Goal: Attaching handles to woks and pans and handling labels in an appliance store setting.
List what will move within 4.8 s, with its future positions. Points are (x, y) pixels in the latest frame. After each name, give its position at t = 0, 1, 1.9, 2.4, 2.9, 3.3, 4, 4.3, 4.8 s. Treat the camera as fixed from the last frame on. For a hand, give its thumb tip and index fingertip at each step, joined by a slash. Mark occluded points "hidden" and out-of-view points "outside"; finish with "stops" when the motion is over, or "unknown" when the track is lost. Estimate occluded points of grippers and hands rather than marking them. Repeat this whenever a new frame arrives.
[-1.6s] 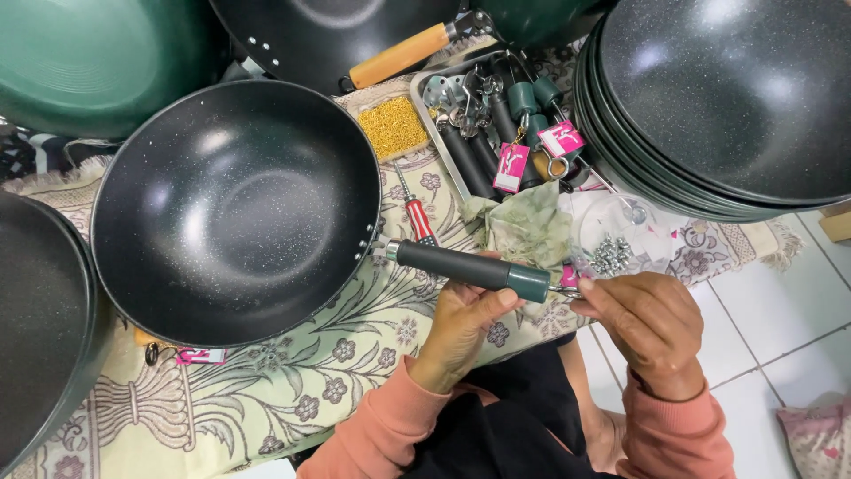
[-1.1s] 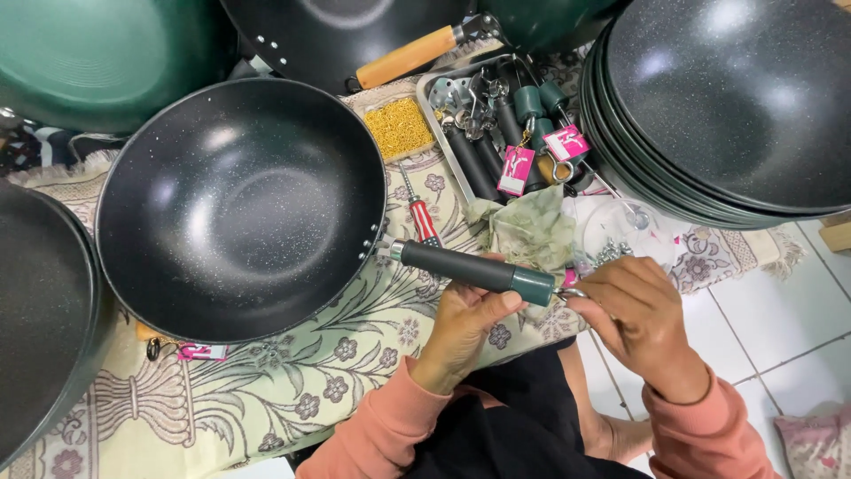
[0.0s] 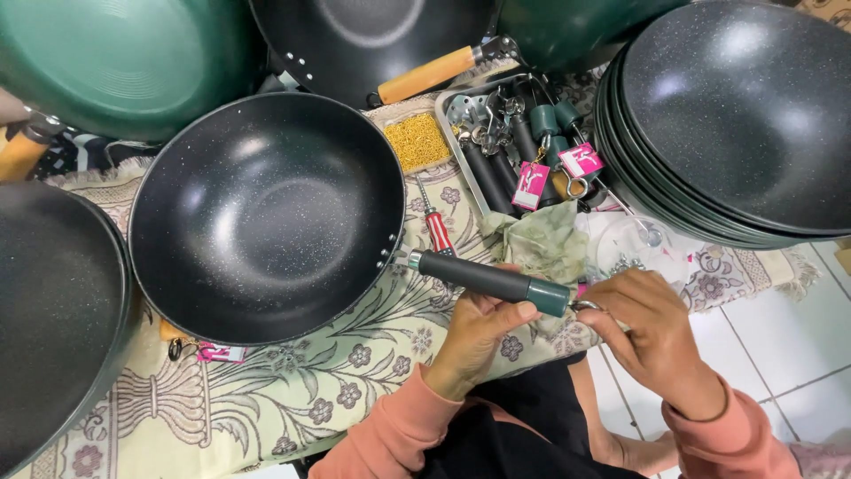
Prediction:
right hand: (575, 317)/(582, 312) (576, 312)/(587, 295) (571, 325)/(586, 286) (572, 319)/(590, 287) (574, 321)/(593, 287) (572, 321)/(591, 285) (587, 297)/(587, 325) (577, 320)/(597, 284) (574, 317)/(593, 289)

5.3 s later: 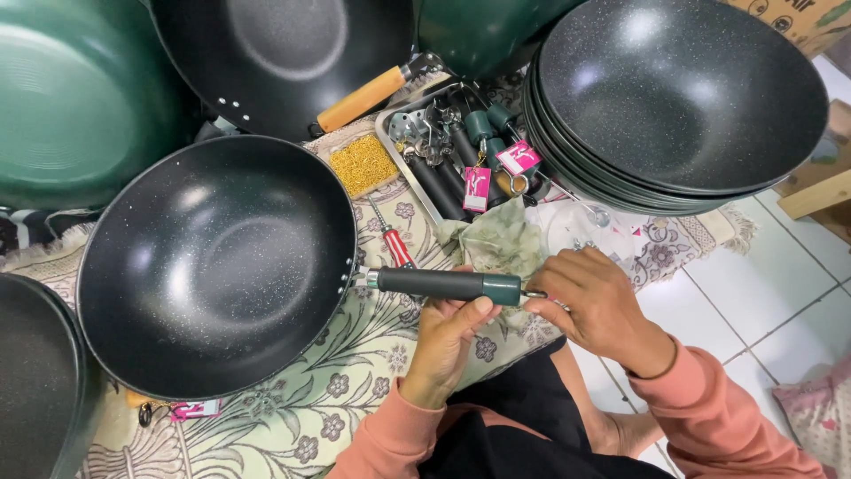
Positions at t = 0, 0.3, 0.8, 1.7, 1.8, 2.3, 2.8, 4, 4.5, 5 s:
right hand: (521, 298)/(530, 293) (525, 292)/(534, 298) (528, 286)/(536, 307) (537, 282)/(533, 319) (539, 281)/(534, 323) (541, 279)/(528, 327) (525, 302)/(537, 317) (537, 303)/(533, 316) (544, 295)/(525, 324) (526, 317)/(537, 284)

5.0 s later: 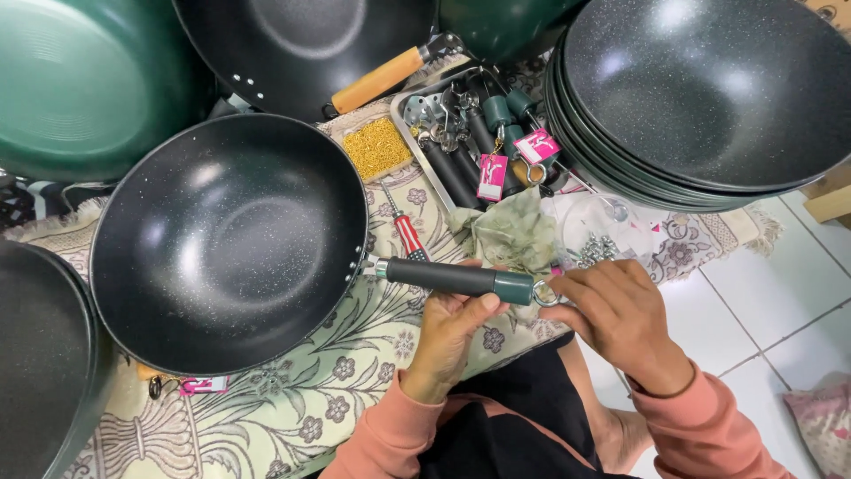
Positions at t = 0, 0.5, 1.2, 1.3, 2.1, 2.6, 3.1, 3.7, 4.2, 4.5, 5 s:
small gold chain link: hidden hidden hidden hidden hidden hidden hidden (365, 122) (360, 107) (391, 133) (457, 398)
left hand: (496, 297)/(482, 263) (492, 295)/(478, 262) (493, 295)/(479, 262) (492, 294)/(478, 262) (395, 231)/(400, 193) (359, 158)/(355, 155) (363, 155)/(363, 140) (363, 137)/(361, 130) (358, 119)/(359, 115) (359, 176)/(359, 171) (391, 406)/(390, 399)
right hand: (537, 310)/(550, 278) (533, 297)/(539, 282) (550, 265)/(540, 319) (550, 262)/(539, 318) (412, 171)/(417, 166) (374, 143)/(378, 149) (381, 140)/(385, 137) (371, 123)/(370, 118) (368, 105)/(364, 102) (416, 133)/(409, 125) (468, 397)/(461, 390)

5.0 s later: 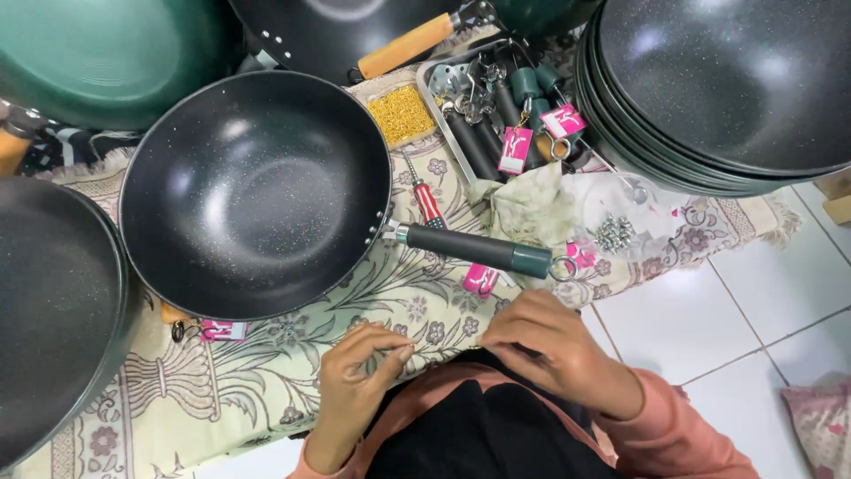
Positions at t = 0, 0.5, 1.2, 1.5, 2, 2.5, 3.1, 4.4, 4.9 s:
pink and white label tag: (480, 278) (470, 288) (426, 312) (405, 315) (375, 323) (389, 331) (405, 338) (403, 321) (406, 320)
small gold chain link: (480, 346) hidden hidden hidden hidden hidden (396, 322) (403, 308) hidden
left hand: (413, 352)/(412, 345) (410, 300)/(409, 296) (425, 312)/(423, 303) (392, 311)/(393, 304) (357, 315)/(359, 306) (377, 321)/(371, 305) (394, 326)/(398, 313) (403, 323)/(398, 307) (401, 315)/(398, 306)
right hand: (491, 346)/(486, 339) (487, 292)/(463, 268) (435, 314)/(431, 306) (420, 318)/(415, 317) (394, 309)/(408, 298) (398, 306)/(399, 308) (405, 319)/(402, 325) (405, 309)/(404, 307) (405, 309)/(405, 308)

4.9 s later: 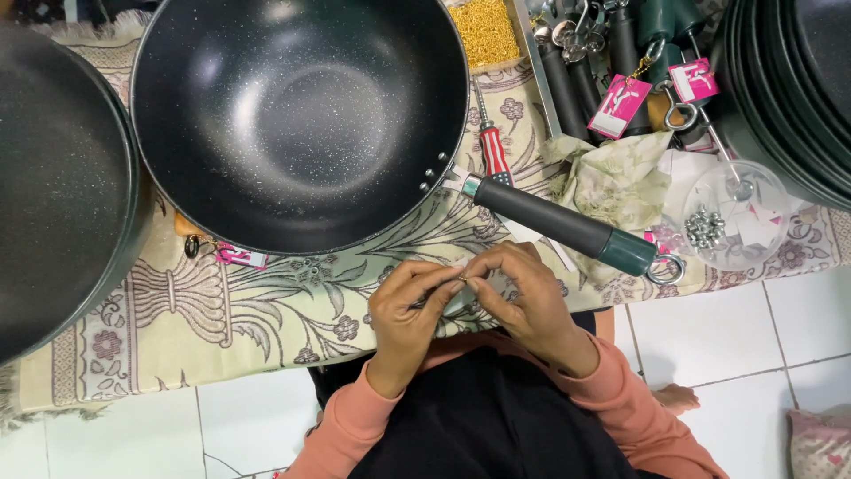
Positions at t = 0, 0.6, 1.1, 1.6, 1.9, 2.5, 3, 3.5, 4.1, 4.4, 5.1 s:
pink and white label tag: (460, 283) (462, 293) (458, 281) (463, 282) (465, 294) (461, 284) (468, 284) (467, 272) (479, 302) (482, 304) (460, 308)
left hand: (461, 281)/(461, 271) (460, 278)/(461, 270) (465, 282)/(459, 255) (453, 282)/(460, 259) (461, 282)/(455, 260) (459, 278)/(453, 268) (458, 289)/(456, 279) (473, 293)/(468, 284) (483, 297)/(480, 283) (485, 296)/(482, 285) (460, 284)/(460, 282)
right hand: (470, 277)/(469, 275) (472, 277)/(467, 270) (470, 269)/(471, 267) (469, 265)/(470, 265) (472, 274)/(471, 273) (474, 283)/(470, 265) (472, 299)/(461, 266) (472, 295)/(461, 286) (479, 296)/(474, 292) (483, 292)/(477, 281) (486, 294)/(483, 274)

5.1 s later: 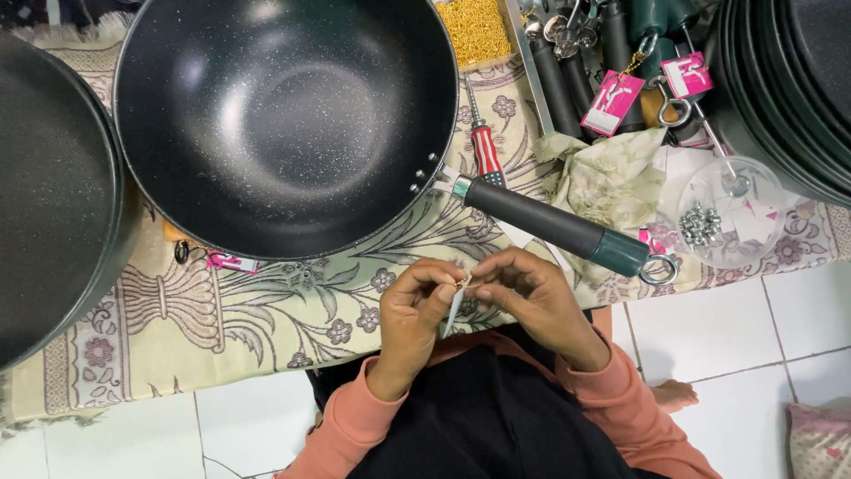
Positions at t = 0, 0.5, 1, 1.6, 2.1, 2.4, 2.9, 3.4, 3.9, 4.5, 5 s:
pink and white label tag: (453, 309) (449, 288) (457, 286) (485, 287) (560, 300) (589, 302) (635, 304) (646, 300) hidden hidden hidden
small gold chain link: (465, 282) (473, 276) (480, 280) (502, 286) (557, 318) (600, 315) (650, 288) (652, 289) (647, 294) (640, 300) (681, 302)
left hand: (453, 284)/(453, 281) (456, 292)/(435, 287) (463, 301)/(446, 303) (501, 297)/(485, 270) (564, 306)/(551, 264) (599, 310)/(589, 265) (648, 281)/(625, 247) (641, 280)/(625, 217) (620, 283)/(603, 225) (613, 313)/(578, 292) (678, 300)/(701, 282)
right hand: (480, 294)/(476, 274) (484, 280)/(476, 271) (492, 278)/(486, 270) (512, 290)/(512, 287) (580, 298)/(572, 306) (631, 303)/(630, 308) (661, 293)/(688, 284) (665, 290)/(685, 271) (655, 286)/(664, 276) (654, 299)/(671, 298) (666, 303)/(683, 299)

